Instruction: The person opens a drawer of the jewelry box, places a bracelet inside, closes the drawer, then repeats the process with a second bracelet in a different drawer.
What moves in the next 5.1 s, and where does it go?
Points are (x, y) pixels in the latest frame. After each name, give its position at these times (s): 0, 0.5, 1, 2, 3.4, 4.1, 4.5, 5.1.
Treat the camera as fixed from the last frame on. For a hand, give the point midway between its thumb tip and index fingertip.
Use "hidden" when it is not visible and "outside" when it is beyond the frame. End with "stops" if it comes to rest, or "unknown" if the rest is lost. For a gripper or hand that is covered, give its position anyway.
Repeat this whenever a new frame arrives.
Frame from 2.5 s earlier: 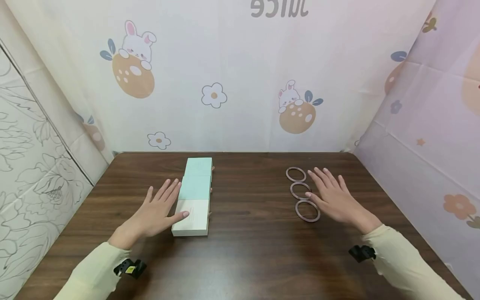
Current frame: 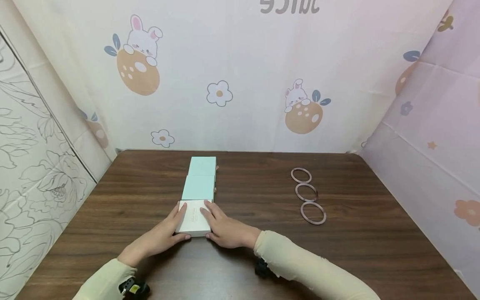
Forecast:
white jewelry box with sliding drawer: (195, 217) (195, 218) (199, 219) (237, 218) (249, 223) stops

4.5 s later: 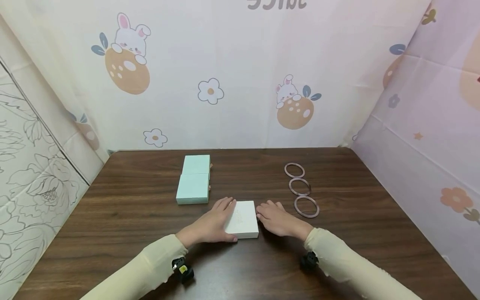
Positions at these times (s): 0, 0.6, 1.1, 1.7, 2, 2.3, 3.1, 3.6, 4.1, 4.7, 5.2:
right hand: (265, 220) (263, 219) (264, 219) (266, 220) (267, 220) (268, 220) (270, 222) (272, 223) (273, 223) (276, 222) (279, 222)

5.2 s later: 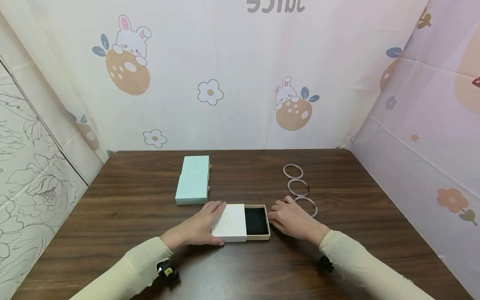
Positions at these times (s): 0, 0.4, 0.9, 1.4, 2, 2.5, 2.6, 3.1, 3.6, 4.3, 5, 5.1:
right hand: (278, 222) (281, 222) (281, 222) (283, 222) (305, 217) (321, 206) (323, 205) (325, 207) (325, 206) (325, 207) (318, 207) (317, 207)

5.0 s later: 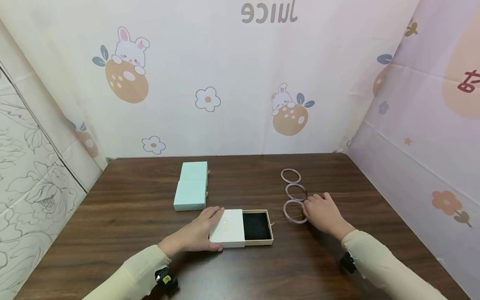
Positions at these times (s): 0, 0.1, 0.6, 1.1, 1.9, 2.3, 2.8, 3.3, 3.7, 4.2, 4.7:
pale purple bangle bracelet: (295, 212) (295, 211) (287, 212) (278, 213) (265, 218) (258, 221) (255, 223) (253, 224) stops
right hand: (315, 211) (314, 211) (306, 210) (297, 212) (287, 215) (281, 217) (279, 219) (276, 219) stops

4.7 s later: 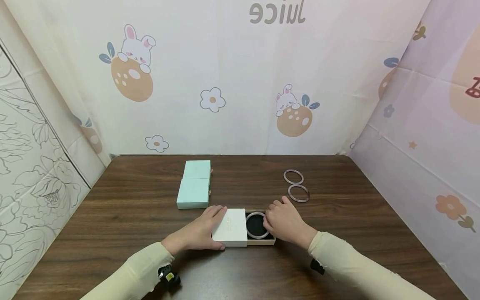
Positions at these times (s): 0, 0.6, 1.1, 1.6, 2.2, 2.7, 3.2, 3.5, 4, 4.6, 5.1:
white jewelry box with sliding drawer: (244, 227) (244, 227) (244, 227) (243, 226) (243, 227) (241, 226) (240, 227) (239, 227) (237, 226) (235, 226) (233, 227)
right hand: (278, 222) (284, 219) (287, 226) (283, 229) (281, 229) (276, 229) (273, 229) (271, 228) (267, 228) (265, 228) (261, 228)

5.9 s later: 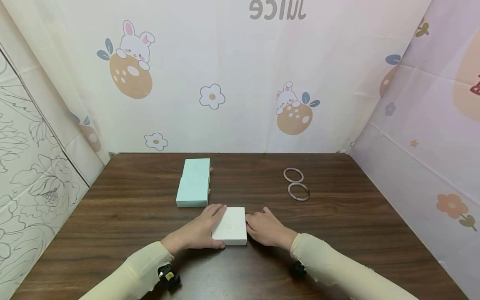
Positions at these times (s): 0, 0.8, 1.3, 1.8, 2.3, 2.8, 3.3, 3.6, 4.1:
white jewelry box with sliding drawer: (230, 225) (230, 226) (231, 224) (235, 216) (244, 199) (249, 177) (250, 163) (250, 160) (248, 159)
right hand: (254, 227) (255, 228) (254, 228) (259, 219) (267, 201) (269, 178) (269, 163) stops

